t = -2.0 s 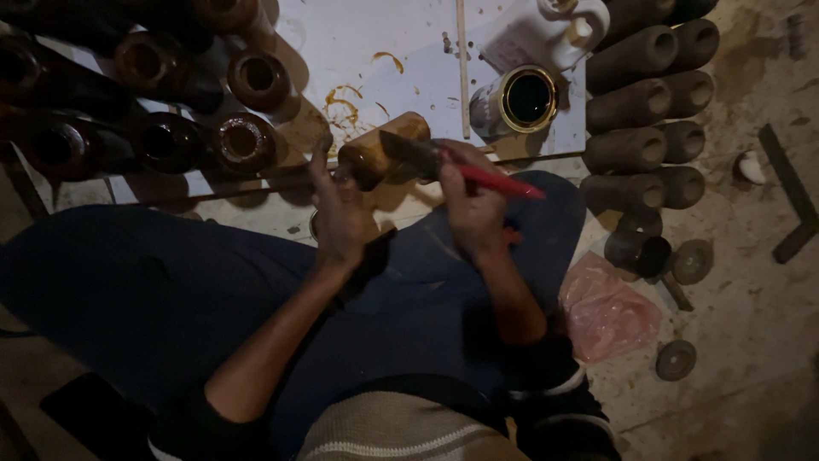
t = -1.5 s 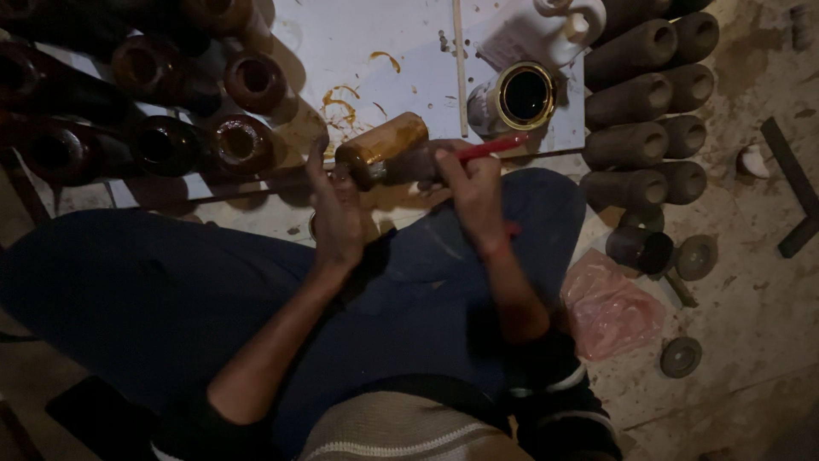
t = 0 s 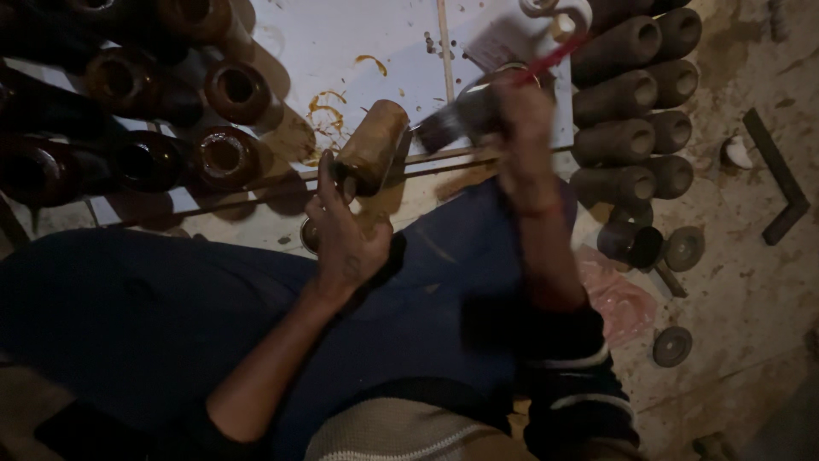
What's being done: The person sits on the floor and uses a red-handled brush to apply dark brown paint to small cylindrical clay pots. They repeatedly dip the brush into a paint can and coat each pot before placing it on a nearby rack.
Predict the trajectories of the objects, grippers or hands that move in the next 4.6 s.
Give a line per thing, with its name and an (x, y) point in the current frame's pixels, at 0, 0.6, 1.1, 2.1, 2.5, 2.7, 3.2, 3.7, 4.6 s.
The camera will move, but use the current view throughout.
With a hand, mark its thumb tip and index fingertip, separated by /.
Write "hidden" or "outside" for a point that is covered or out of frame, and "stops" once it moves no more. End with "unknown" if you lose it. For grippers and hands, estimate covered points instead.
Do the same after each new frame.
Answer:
red-handled paintbrush: (496, 93) (441, 165) (437, 184) (450, 130) (448, 147) (465, 134) (447, 157) (467, 170) (468, 187)
left hand: (380, 221)/(325, 156) (389, 226)/(340, 163) (389, 228)/(344, 162) (379, 224)/(329, 155) (372, 210)/(306, 149) (370, 214)/(306, 155) (378, 225)/(333, 156) (380, 228)/(344, 164) (379, 227)/(332, 161)
right hand: (507, 81)/(493, 91) (431, 160)/(420, 157) (427, 175)/(417, 166) (450, 131)/(439, 120) (443, 139)/(433, 129) (453, 130)/(441, 118) (435, 147)/(424, 139) (445, 164)/(430, 162) (435, 172)/(420, 164)

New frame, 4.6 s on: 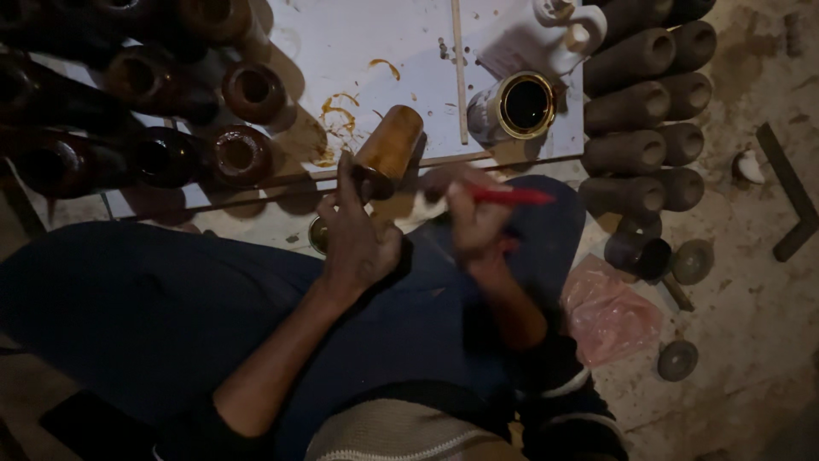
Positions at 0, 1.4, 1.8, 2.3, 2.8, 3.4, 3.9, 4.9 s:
red-handled paintbrush: (476, 192) (498, 145) (504, 140) (503, 132) (571, 121) (570, 87) (626, 120) (458, 184)
tapered cylindrical clay pot: (388, 150) (364, 139) (362, 112) (346, 100) (347, 99) (352, 140) (360, 143) (369, 146)
left hand: (385, 230)/(342, 162) (340, 211)/(306, 157) (376, 89)/(352, 73) (370, 87)/(331, 45) (379, 141)/(365, 39) (356, 197)/(277, 135) (367, 199)/(293, 138) (369, 218)/(300, 145)
right hand: (443, 177)/(429, 168) (499, 128)/(486, 122) (505, 116)/(487, 106) (501, 114)/(481, 106) (597, 105)/(577, 100) (551, 71)/(553, 80) (634, 92)/(603, 111) (429, 178)/(425, 172)

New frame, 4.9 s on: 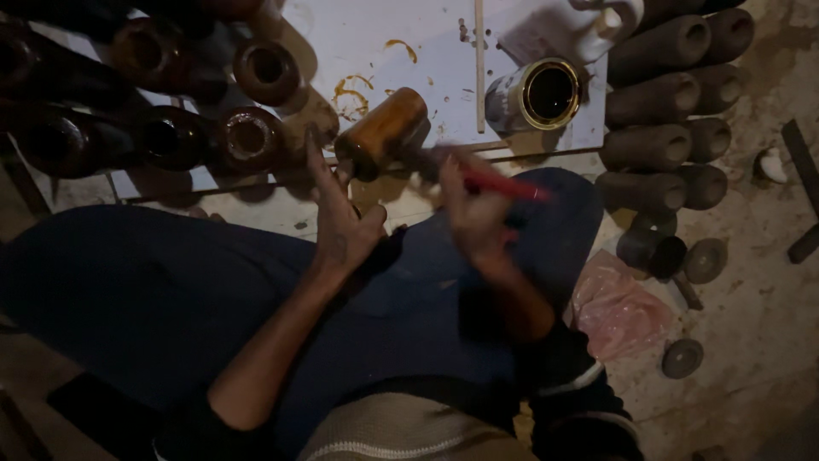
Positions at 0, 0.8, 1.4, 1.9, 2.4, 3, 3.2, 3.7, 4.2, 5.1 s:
red-handled paintbrush: (471, 174) (456, 156) (495, 140) (463, 169) (421, 224) (433, 205) (455, 137) (444, 122) (546, 114) (618, 82)
left hand: (379, 206)/(310, 129) (376, 206)/(313, 126) (372, 204)/(310, 128) (375, 206)/(316, 131) (375, 189)/(305, 124) (379, 192)/(316, 124) (378, 202)/(323, 129) (375, 193)/(315, 131) (365, 210)/(311, 126) (326, 202)/(332, 172)
right hand: (442, 166)/(438, 161) (434, 145)/(434, 132) (470, 128)/(467, 122) (432, 170)/(428, 154) (400, 210)/(405, 198) (412, 202)/(410, 188) (448, 135)/(439, 142) (438, 118)/(426, 126) (531, 105)/(524, 103) (591, 76)/(598, 76)

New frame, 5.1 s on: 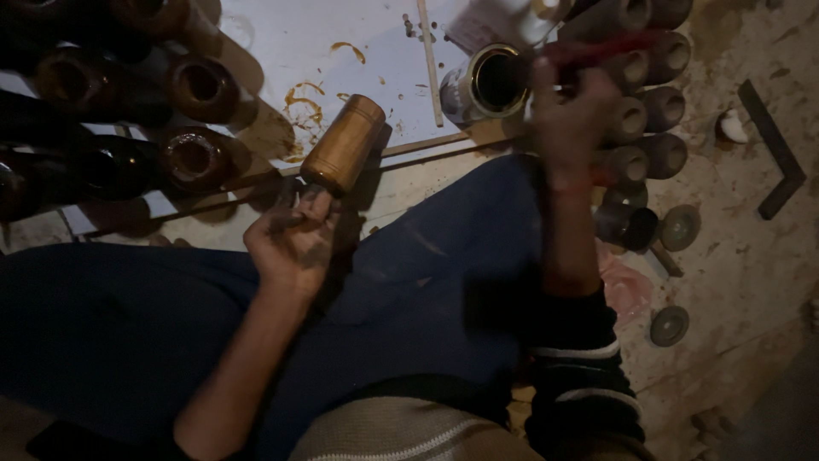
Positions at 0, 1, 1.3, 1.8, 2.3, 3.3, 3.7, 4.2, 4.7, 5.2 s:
red-handled paintbrush: (569, 61) (426, 130) (421, 198) (389, 233) (407, 229) (421, 172) (413, 154) (406, 140) (396, 165) (378, 192)
left hand: (294, 213)/(299, 182) (293, 218)/(304, 206) (297, 215)/(300, 210) (289, 211)/(298, 198) (280, 207)/(294, 193) (293, 212)/(299, 207) (306, 224)/(300, 186) (312, 224)/(294, 182) (328, 222)/(284, 184) (338, 228)/(281, 171)
right hand: (542, 58)/(550, 57) (394, 119)/(393, 106) (404, 195)/(398, 183) (383, 199)/(386, 187) (378, 244)/(374, 240) (384, 159)/(384, 145) (388, 153)/(389, 135) (388, 144)/(386, 133) (382, 163)/(377, 140) (368, 176)/(365, 151)

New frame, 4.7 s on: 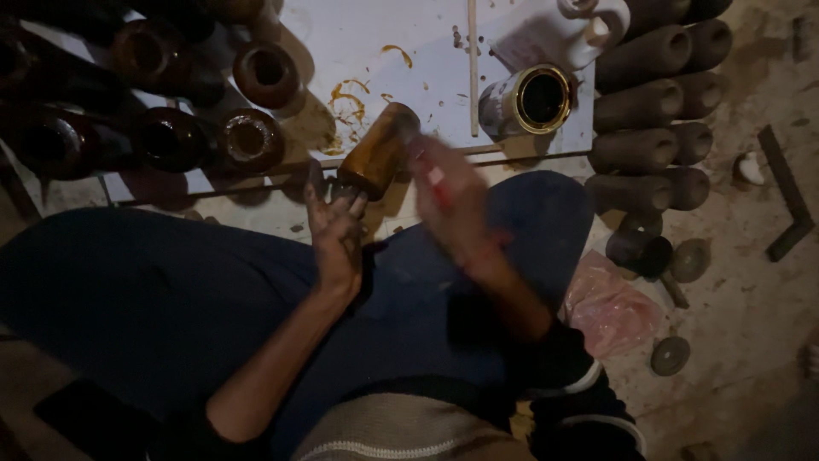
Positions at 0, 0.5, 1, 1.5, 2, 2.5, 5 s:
red-handled paintbrush: (429, 169) (410, 193) (421, 208) (414, 223) (399, 251) (412, 257) (474, 180)
tapered cylindrical clay pot: (379, 150) (382, 151) (384, 152) (382, 151) (371, 140) (365, 142) outside
left hand: (351, 218)/(309, 175) (361, 224)/(311, 162) (383, 204)/(317, 155) (379, 204)/(317, 154) (328, 199)/(323, 166) (315, 196)/(330, 172) unknown
right hand: (415, 165)/(413, 142) (401, 176)/(401, 152) (402, 198)/(404, 179) (404, 216)/(400, 196) (384, 241)/(383, 230) (396, 250)/(391, 232) (470, 168)/(454, 154)

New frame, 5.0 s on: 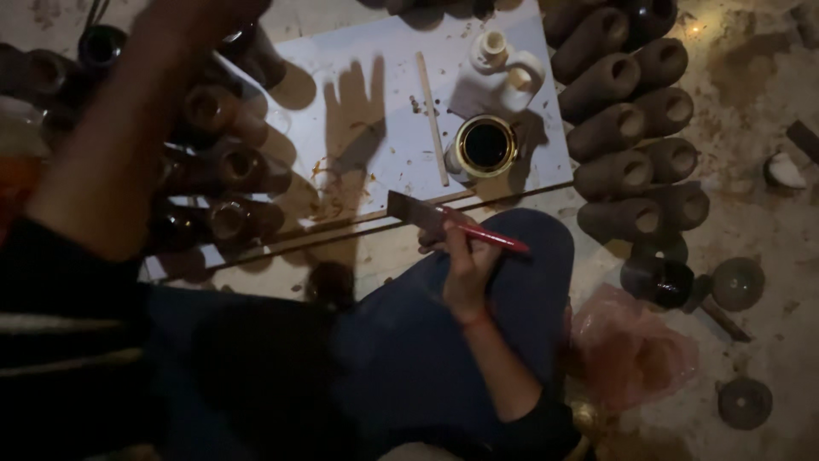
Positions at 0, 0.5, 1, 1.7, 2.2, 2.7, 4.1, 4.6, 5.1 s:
red-handled paintbrush: (457, 225) (453, 232) (479, 213) (566, 121) (582, 126) (558, 164) (463, 238) (425, 299) (423, 324)
tapered cylindrical clay pot: hidden hidden (338, 36) (385, 245) (376, 235) (371, 231) (362, 228) (369, 228) (378, 237)
right hand: (449, 215)/(436, 203) (445, 216)/(433, 218) (477, 194)/(469, 216) (535, 108)/(545, 114) (565, 100)/(557, 113) (570, 148)/(552, 147) (434, 245)/(434, 225) (402, 289)/(408, 271) (403, 304)/(402, 286)

